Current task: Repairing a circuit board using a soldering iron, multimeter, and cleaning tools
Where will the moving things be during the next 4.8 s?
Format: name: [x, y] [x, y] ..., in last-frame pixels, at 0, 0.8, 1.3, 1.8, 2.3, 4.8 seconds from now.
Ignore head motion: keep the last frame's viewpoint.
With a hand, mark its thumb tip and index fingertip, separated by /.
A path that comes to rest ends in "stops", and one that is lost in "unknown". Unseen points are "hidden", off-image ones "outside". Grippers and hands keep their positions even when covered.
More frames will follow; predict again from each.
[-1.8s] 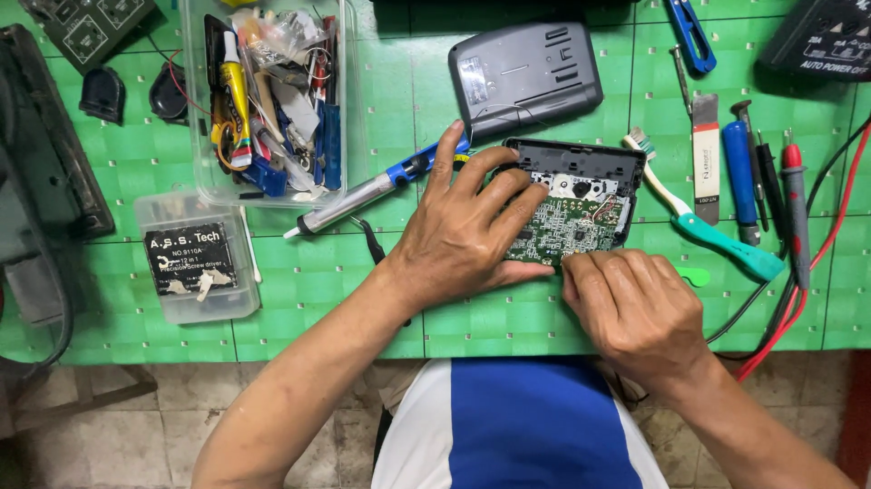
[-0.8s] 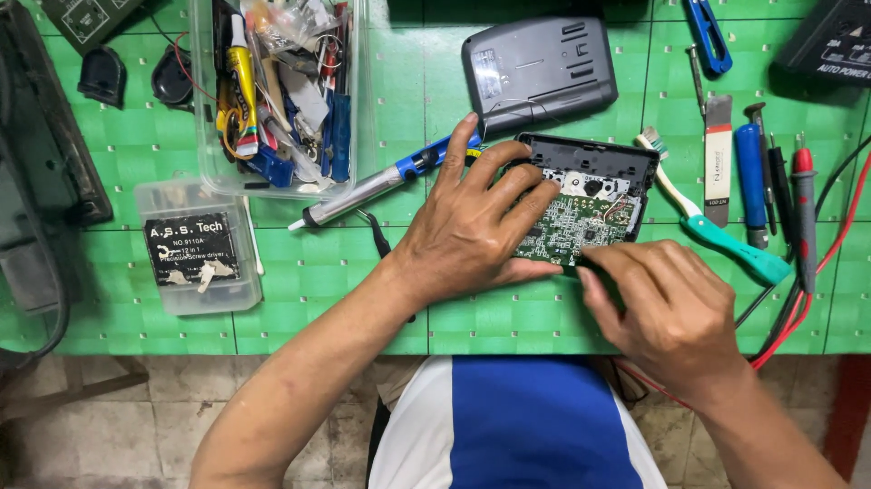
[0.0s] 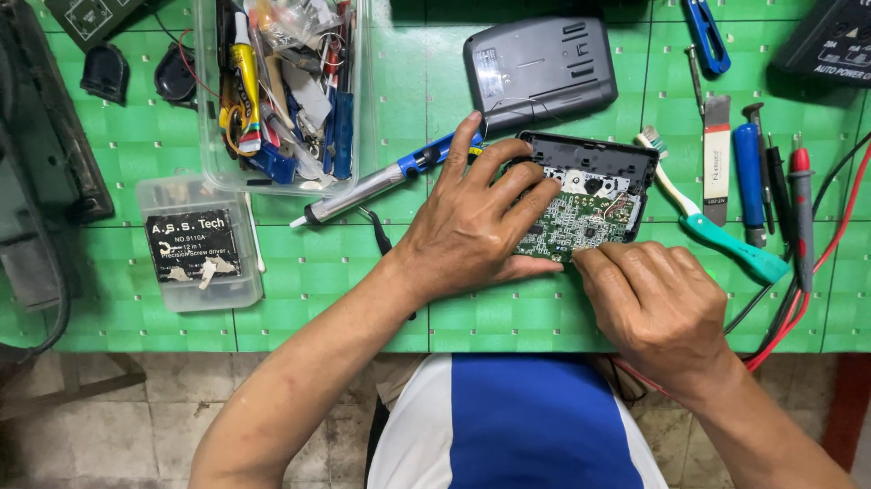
green circuit board in black casing: [582, 200] [582, 199] [576, 201] [573, 197] [627, 210] [627, 210]
left hand: [574, 269]/[553, 183] [572, 269]/[556, 179] [595, 263]/[596, 229] [597, 254]/[600, 243] [522, 296]/[504, 282] [560, 224]/[558, 224]
right hand: [582, 256]/[582, 252] [619, 260]/[621, 240] [606, 265]/[647, 205] [605, 252]/[632, 177] [611, 255]/[673, 161] unknown

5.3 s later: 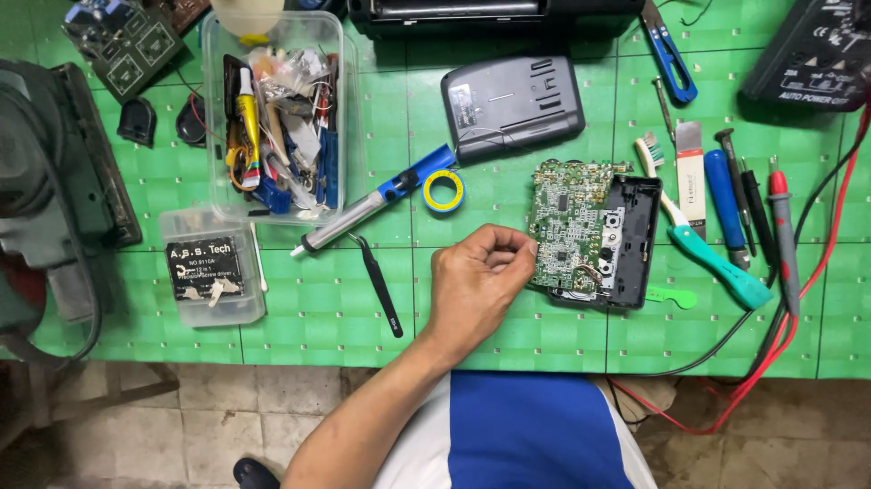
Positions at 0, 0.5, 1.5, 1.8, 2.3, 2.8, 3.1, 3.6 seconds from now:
green-handled soldering iron: hidden [797, 332] [699, 312] stops

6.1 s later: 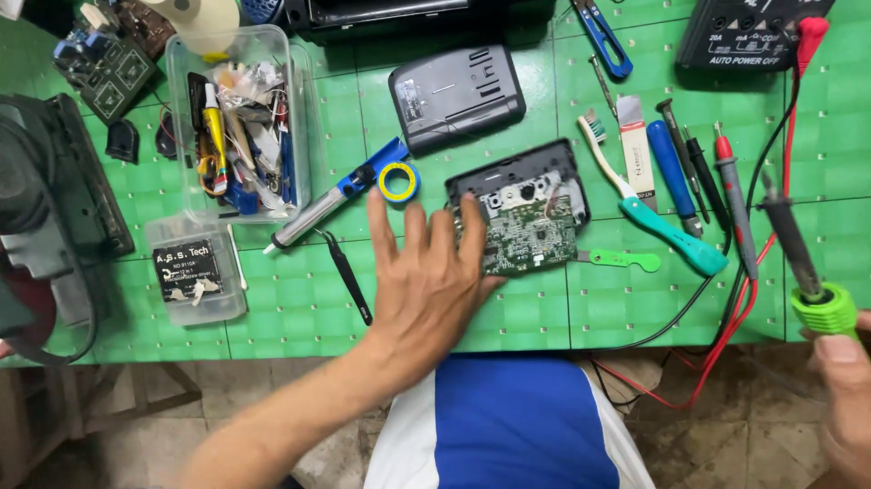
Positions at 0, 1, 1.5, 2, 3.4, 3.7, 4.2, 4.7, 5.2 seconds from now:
green-handled soldering iron: [823, 308] [714, 342] [761, 331] [798, 343] [734, 356] [733, 358] [737, 359] [732, 356] [796, 358]
small green-handled knife: [612, 258] [612, 258] [612, 258] [595, 278] hidden hidden hidden hidden hidden
left hand: [502, 288]/[468, 196] [536, 266]/[480, 204] [586, 320]/[598, 291] [592, 321]/[601, 309] [609, 246]/[631, 238] [636, 261]/[651, 262] [629, 251]/[649, 242] [635, 245]/[649, 234] [640, 285]/[639, 286]
right hand: [838, 335]/[845, 321] [729, 362]/[753, 339] [773, 353]/[799, 337] [802, 363]/[827, 349] [756, 385]/[737, 360] [755, 387]/[732, 362] [760, 387]/[727, 366] [738, 387]/[750, 362] [798, 384]/[816, 365]

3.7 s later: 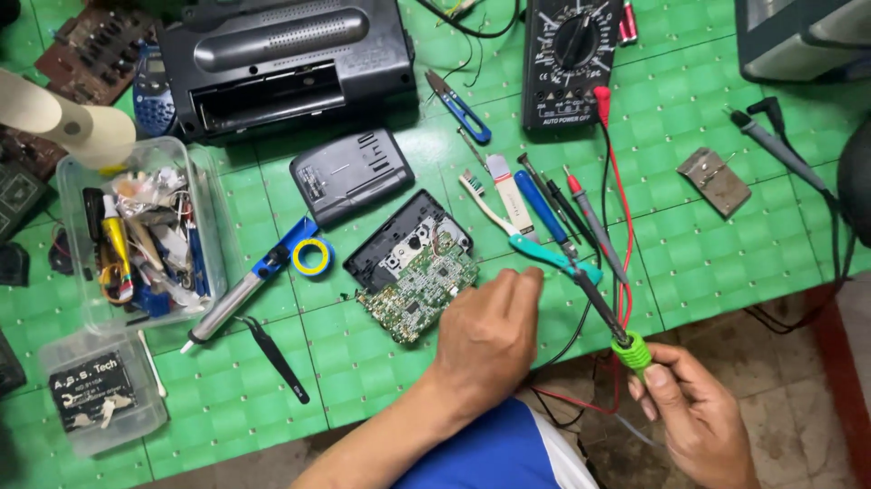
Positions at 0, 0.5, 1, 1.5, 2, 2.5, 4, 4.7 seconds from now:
green-handled soldering iron: [631, 352] [634, 351] [633, 350] [679, 340] [665, 338] [616, 354] [559, 342] [553, 339]
small green-handled knife: hidden hidden hidden hidden [534, 290] [519, 300] stops
left hand: [518, 287]/[531, 285] [512, 279]/[526, 269] [515, 274]/[524, 263] [526, 306]/[528, 307] [524, 317]/[506, 296] [448, 327]/[375, 275] [425, 312]/[380, 281] [422, 312]/[378, 280]
right hand: [652, 372]/[633, 355] [655, 371]/[630, 360] [643, 376]/[648, 351] [685, 361]/[695, 342] [672, 361]/[689, 340] [632, 368]/[648, 345] [574, 346]/[579, 337] [568, 346]/[575, 334]

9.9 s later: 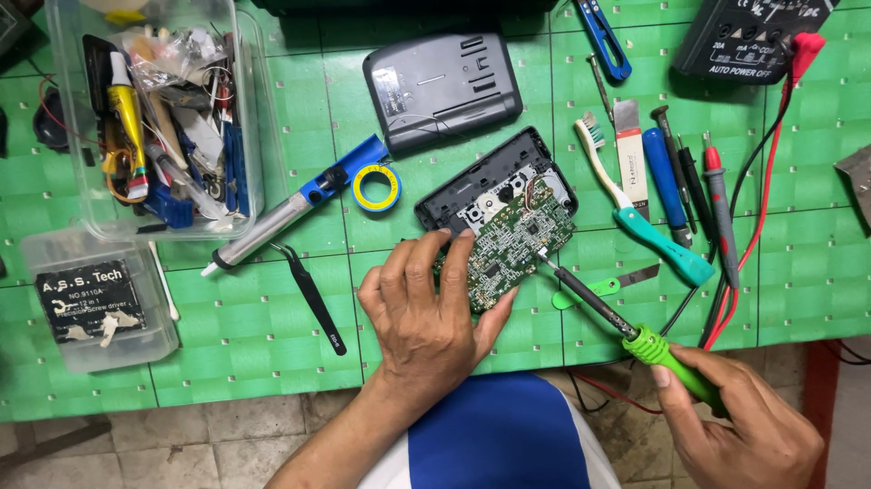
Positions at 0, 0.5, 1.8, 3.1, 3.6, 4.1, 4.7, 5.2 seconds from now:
green-handled soldering iron: [648, 345] [757, 347] [780, 316] outside outside outside stops
teal and white toothbrush: [633, 219] [633, 219] [633, 219] [633, 219] [633, 219] [633, 219] [645, 198] [592, 309]
left hand: [517, 289]/[464, 237] [520, 288]/[465, 236] [522, 284]/[470, 237] [521, 285]/[470, 228] [526, 280]/[472, 226] [525, 279]/[469, 220] stops
right hand: [666, 360]/[678, 350] [749, 361]/[775, 347] [750, 332]/[770, 322] outside unknown

